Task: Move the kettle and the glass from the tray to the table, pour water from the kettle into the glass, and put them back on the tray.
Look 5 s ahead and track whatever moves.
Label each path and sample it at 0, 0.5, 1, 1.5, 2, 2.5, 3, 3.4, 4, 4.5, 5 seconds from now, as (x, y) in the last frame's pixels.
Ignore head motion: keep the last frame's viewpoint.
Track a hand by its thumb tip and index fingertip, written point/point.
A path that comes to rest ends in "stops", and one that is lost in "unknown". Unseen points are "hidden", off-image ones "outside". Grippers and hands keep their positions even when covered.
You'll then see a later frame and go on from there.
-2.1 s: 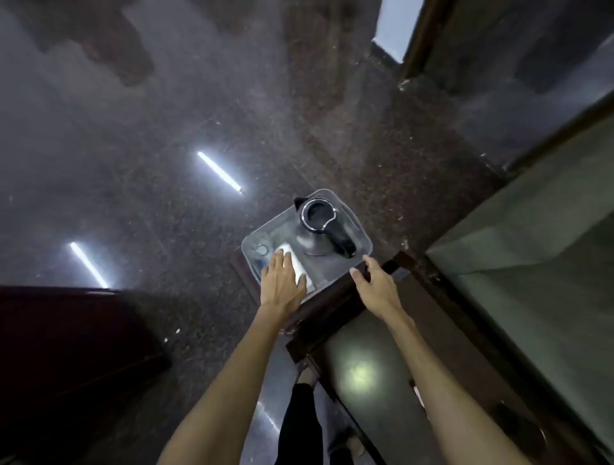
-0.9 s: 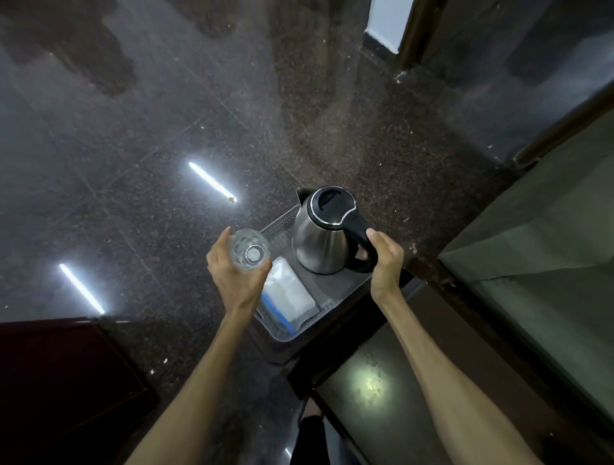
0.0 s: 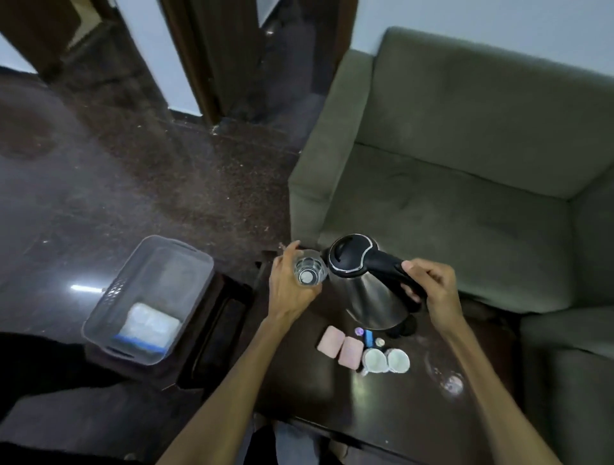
steel kettle with black handle: (366, 280) (561, 391) outside outside (599, 404) (573, 393) (558, 378) (552, 367) (511, 352) (461, 346) (465, 348)
clear drinking glass: (309, 269) (424, 323) (451, 342) (444, 344) (434, 340) (427, 338) (417, 331) (418, 327) (411, 318) (377, 304) (376, 306)
left hand: (322, 283)/(298, 244) (438, 351)/(422, 290) (467, 369)/(447, 319) (465, 368)/(439, 322) (456, 365)/(430, 320) (447, 362)/(429, 320) (436, 354)/(418, 313) (437, 351)/(421, 310) (426, 337)/(411, 306) (386, 319)/(375, 294) (383, 321)/(373, 299)
right hand: (403, 259)/(412, 287) (560, 331)/(574, 368) (603, 340)/outside (582, 335)/(599, 364) (552, 324)/(581, 354) (532, 322)/(563, 348) (520, 315)/(547, 338) (516, 309)/(543, 336) (526, 319)/(532, 348) (513, 353)/(509, 376) (519, 369)/(513, 390)

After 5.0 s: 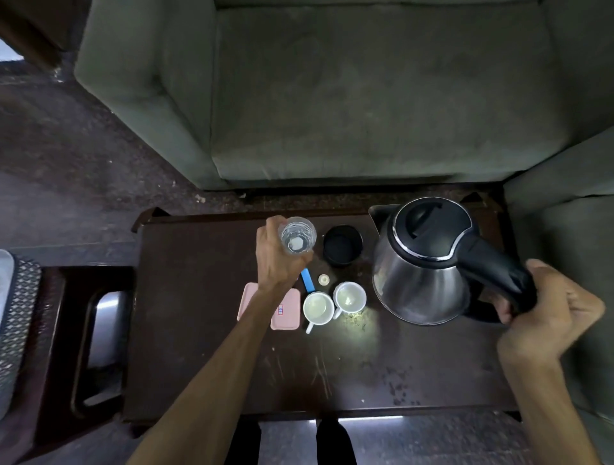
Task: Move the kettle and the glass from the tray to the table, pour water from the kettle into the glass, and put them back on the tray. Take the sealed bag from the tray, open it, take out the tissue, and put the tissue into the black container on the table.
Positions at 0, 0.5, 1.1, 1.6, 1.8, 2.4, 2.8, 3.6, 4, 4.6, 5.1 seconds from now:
steel kettle with black handle: (428, 259) (391, 247) (315, 231) (116, 223) outside outside outside stops
clear zip bag with blue seal: outside outside outside outside outside outside outside outside outside outside (153, 330)
left hand: (312, 254)/(288, 227) (307, 257)/(285, 231) (256, 245)/(259, 236) outside/(24, 253) outside outside outside outside outside outside (136, 331)/(140, 333)
right hand: (529, 266)/(525, 306) (473, 246)/(474, 284) (392, 219)/(387, 267) (90, 192)/(86, 244) outside outside outside outside outside outside (192, 333)/(193, 335)

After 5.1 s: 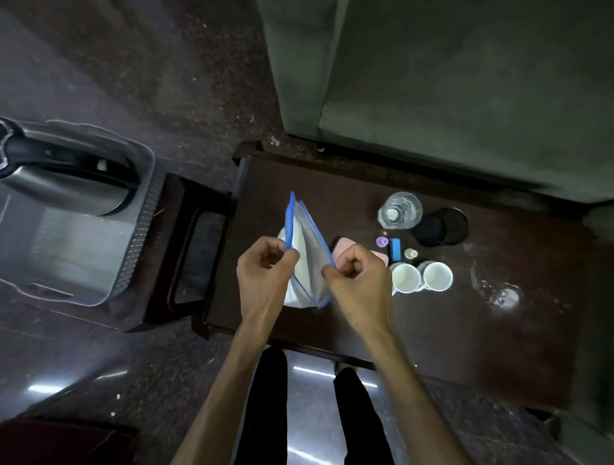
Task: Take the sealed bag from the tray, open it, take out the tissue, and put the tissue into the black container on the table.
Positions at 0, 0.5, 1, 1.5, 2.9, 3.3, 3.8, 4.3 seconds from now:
clear zip bag with blue seal: (305, 259) (353, 268) (344, 270) (341, 272) (326, 274) (324, 268) (320, 274) (322, 274)
left hand: (291, 256)/(291, 259) (364, 286)/(360, 290) (372, 293)/(367, 300) (374, 293)/(374, 293) (361, 288)/(357, 294) (351, 278)/(347, 284) (352, 280)/(350, 287) (355, 284)/(354, 288)
right hand: (329, 271)/(338, 273) (363, 290)/(363, 282) (372, 290)/(376, 282) (378, 285)/(382, 289) (363, 286)/(364, 277) (356, 279)/(364, 278) (352, 279)/(362, 263) (364, 280)/(370, 268)

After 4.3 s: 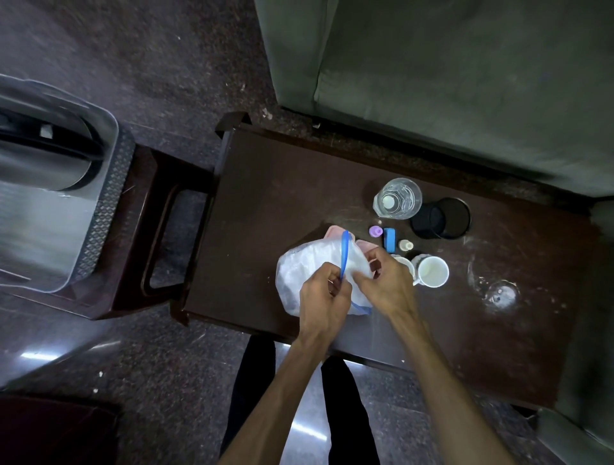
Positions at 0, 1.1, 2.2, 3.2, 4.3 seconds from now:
clear zip bag with blue seal: (309, 267) (317, 271) (317, 273) (317, 275) (328, 272)
white tissue: (358, 268) (365, 280) (375, 293) (387, 288) (467, 230)
left hand: (345, 279)/(343, 284) (354, 287)/(351, 291) (358, 289)/(354, 293) (361, 286)/(356, 291) (360, 285)/(362, 280)
right hand: (355, 274)/(362, 261) (356, 290)/(363, 279) (363, 291)/(363, 286) (392, 283)/(396, 272) (487, 231)/(483, 214)

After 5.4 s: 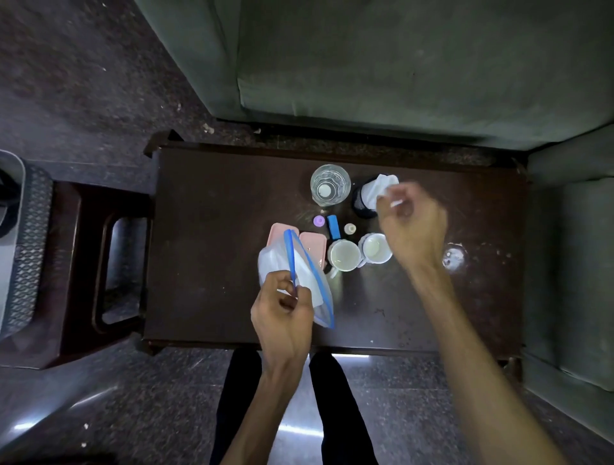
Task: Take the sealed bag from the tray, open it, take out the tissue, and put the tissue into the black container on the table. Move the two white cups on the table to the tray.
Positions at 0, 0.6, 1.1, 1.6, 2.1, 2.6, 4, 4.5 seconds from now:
clear zip bag with blue seal: (296, 272) (369, 283) (471, 257) (440, 247) stops
white cup: (343, 255) (343, 255) (343, 255) (343, 255) (345, 259) (244, 277) outside outside
white cup: (375, 247) (375, 247) (375, 247) (375, 247) (377, 251) (288, 247) outside outside
left hand: (298, 288)/(297, 284) (421, 320)/(424, 289) (448, 294)/(448, 279) (362, 294)/(365, 281) (350, 274)/(344, 274) (255, 304)/(246, 313) outside (55, 286)/(52, 280)
right hand: (382, 194)/(387, 193) (409, 289)/(403, 286) (505, 270)/(507, 269) (430, 277)/(426, 274) (380, 270)/(377, 262) (293, 272)/(291, 262) outside/(11, 279) (62, 261)/(69, 254)

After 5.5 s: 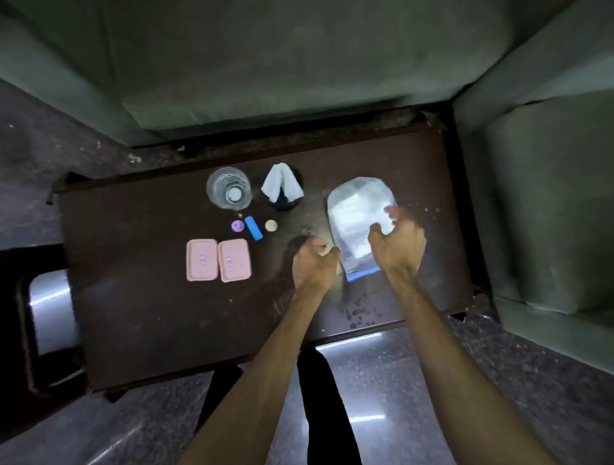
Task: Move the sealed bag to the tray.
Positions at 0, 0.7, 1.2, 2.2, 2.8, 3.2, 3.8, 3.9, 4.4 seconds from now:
clear zip bag with blue seal: (363, 224) (332, 253) (172, 277) outside outside outside outside outside outside
left hand: (335, 249)/(328, 246) (314, 261)/(313, 246) (93, 283)/(107, 266) outside outside outside outside outside outside
right hand: (377, 226)/(387, 212) (356, 244)/(356, 236) (201, 249)/(177, 253) outside outside outside outside outside outside

